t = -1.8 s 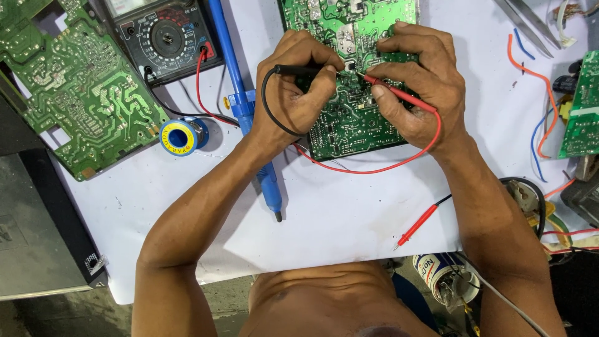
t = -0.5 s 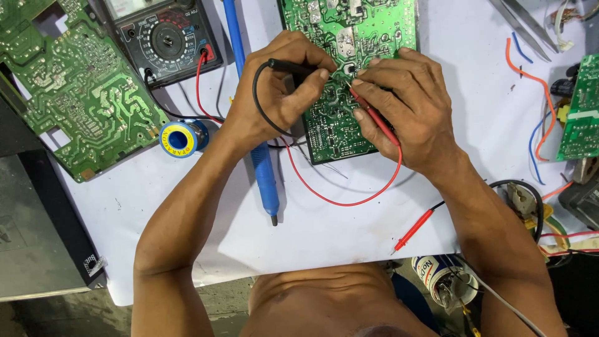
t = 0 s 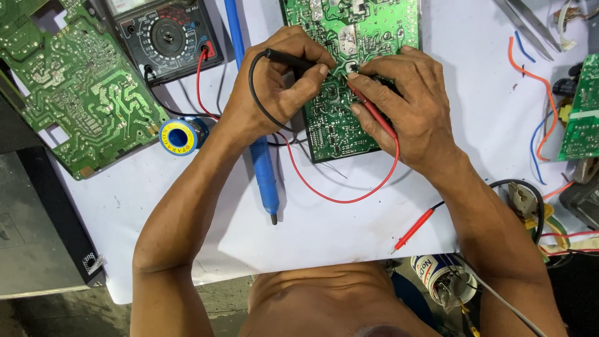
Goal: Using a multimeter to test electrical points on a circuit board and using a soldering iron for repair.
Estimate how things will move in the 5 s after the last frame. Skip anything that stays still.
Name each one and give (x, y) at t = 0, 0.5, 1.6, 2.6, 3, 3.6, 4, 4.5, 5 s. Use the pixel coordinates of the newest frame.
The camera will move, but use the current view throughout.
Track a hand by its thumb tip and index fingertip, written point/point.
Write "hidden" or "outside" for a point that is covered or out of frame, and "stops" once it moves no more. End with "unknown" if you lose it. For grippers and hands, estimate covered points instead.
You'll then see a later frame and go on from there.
black multimeter probe: (290, 60) (290, 55) (315, 101) (304, 118) (301, 118) (305, 121) (304, 121) (303, 122) (311, 128)
red multimeter probe: (373, 111) (375, 111) (388, 112) (400, 117) (403, 115) (408, 112) (409, 114) (416, 113) (419, 112)
left hand: (326, 66)/(332, 67) (325, 54)/(332, 54) (342, 95)/(343, 88) (337, 110)/(342, 96) (336, 109)/(339, 95) (341, 113)/(347, 100) (338, 112)/(344, 102) (340, 115)/(345, 105) (346, 121)/(354, 106)
right hand: (353, 98)/(353, 78) (353, 97)/(354, 78) (361, 96)/(365, 88) (364, 102)/(365, 98) (364, 101)/(366, 98) (367, 99)/(369, 99) (368, 102)/(368, 102) (375, 101)/(373, 104) (379, 100)/(378, 106)

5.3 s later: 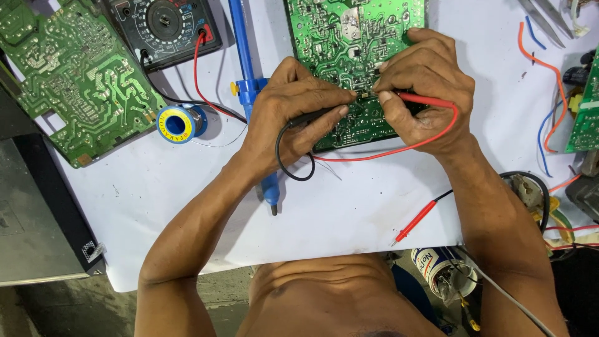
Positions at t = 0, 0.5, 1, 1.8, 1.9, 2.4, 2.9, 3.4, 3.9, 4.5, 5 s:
black multimeter probe: (310, 116) (311, 117) (296, 110) (296, 111) (296, 111) (291, 107) (288, 104) (284, 102) (292, 108) (292, 109) (300, 117)
red multimeter probe: (423, 99) (423, 99) (410, 107) (404, 107) (404, 108) (400, 108) (395, 109) (394, 113) (396, 112) (405, 111) (409, 112)
left hand: (347, 111)/(354, 95) (348, 111)/(356, 97) (334, 108)/(340, 100) (332, 109)/(340, 97) (333, 109)/(340, 97) (327, 103)/(332, 95) (319, 99)/(328, 91) (316, 98)/(325, 95) (324, 105)/(332, 100) (325, 106)/(332, 100) (334, 115)/(342, 108)
right hand: (382, 85)/(381, 91) (382, 85)/(381, 93) (364, 96)/(366, 95) (357, 101)/(361, 100) (358, 101)/(362, 100) (353, 107)/(356, 95) (350, 106)/(354, 93) (349, 110)/(348, 100) (350, 108)/(352, 103) (357, 106)/(361, 105) (362, 103)/(367, 106)

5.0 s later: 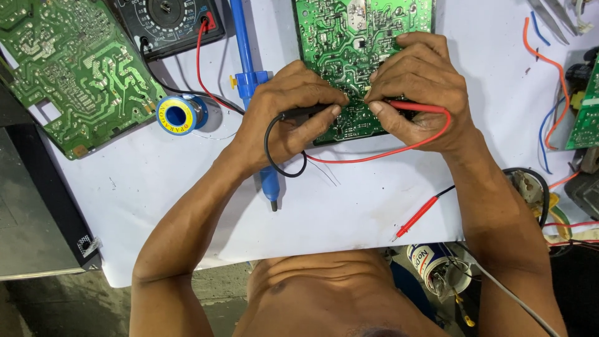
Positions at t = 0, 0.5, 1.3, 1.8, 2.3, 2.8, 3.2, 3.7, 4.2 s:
black multimeter probe: (305, 110) (302, 111) (298, 95) stops
red multimeter probe: (415, 107) (416, 110) (404, 104) (403, 110) (403, 109) (402, 109) (405, 108) stops
left hand: (340, 109)/(347, 102) (339, 113)/(345, 110) (336, 99)/(339, 89) (334, 99)/(339, 93) (332, 98)/(338, 94) (333, 98)/(339, 94) (333, 98)/(337, 90) stops
right hand: (367, 97)/(372, 100) (366, 111)/(373, 116) (361, 92)/(366, 87) (357, 103)/(363, 99) (357, 100)/(364, 98) (356, 100)/(361, 99) (360, 97)/(367, 95) stops

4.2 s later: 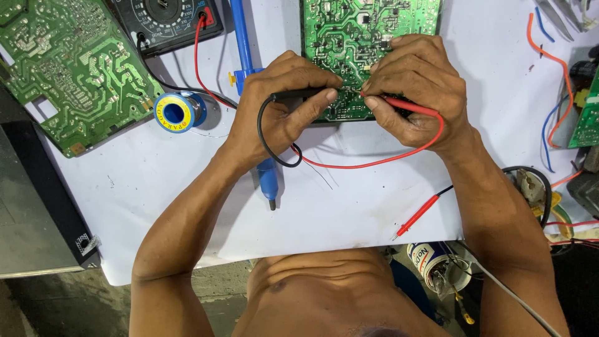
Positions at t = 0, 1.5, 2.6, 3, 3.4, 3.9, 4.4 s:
black multimeter probe: (299, 93) (286, 88) (295, 92) stops
red multimeter probe: (410, 106) (398, 107) (394, 107) (399, 101) (402, 103) (405, 105) (403, 99)
left hand: (335, 93)/(340, 85) (324, 80)/(329, 80) (329, 81)/(335, 78) (332, 80)/(339, 73) (336, 83)/(342, 74) (336, 84)/(345, 76) (335, 81)/(341, 72)
right hand: (364, 94)/(369, 93) (355, 99)/(359, 89) (361, 88)/(363, 85) (368, 80)/(369, 78) (367, 83)/(367, 80) (371, 84)/(372, 83) (366, 81)/(369, 79)

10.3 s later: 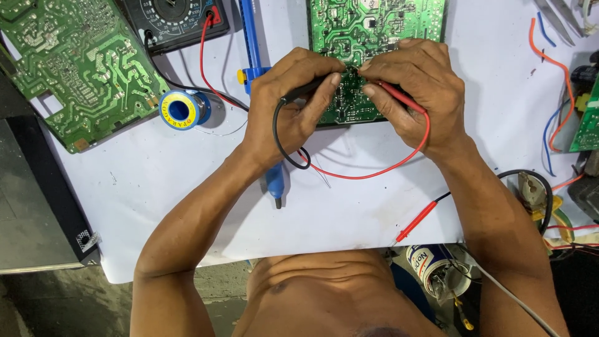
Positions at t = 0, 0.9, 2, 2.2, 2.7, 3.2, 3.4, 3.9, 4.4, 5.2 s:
black multimeter probe: (302, 90) (314, 98) (297, 89) (299, 91) (309, 93) (314, 97) (313, 97) (307, 94) (302, 90) (297, 89)
left hand: (336, 78)/(343, 69) (348, 89)/(354, 78) (331, 75)/(337, 72) (332, 76)/(339, 73) (342, 81)/(350, 72) (348, 88)/(354, 77) (347, 88)/(353, 77) (341, 83)/(348, 74) (336, 78)/(343, 69) (331, 77)/(337, 73)
right hand: (362, 82)/(366, 74) (375, 81)/(374, 84) (367, 85)/(368, 80) (358, 85)/(361, 79) (368, 80)/(370, 79) (373, 80)/(372, 82) (373, 81)/(373, 83) (367, 80)/(369, 77) (359, 85)/(366, 75) (363, 88)/(365, 85)

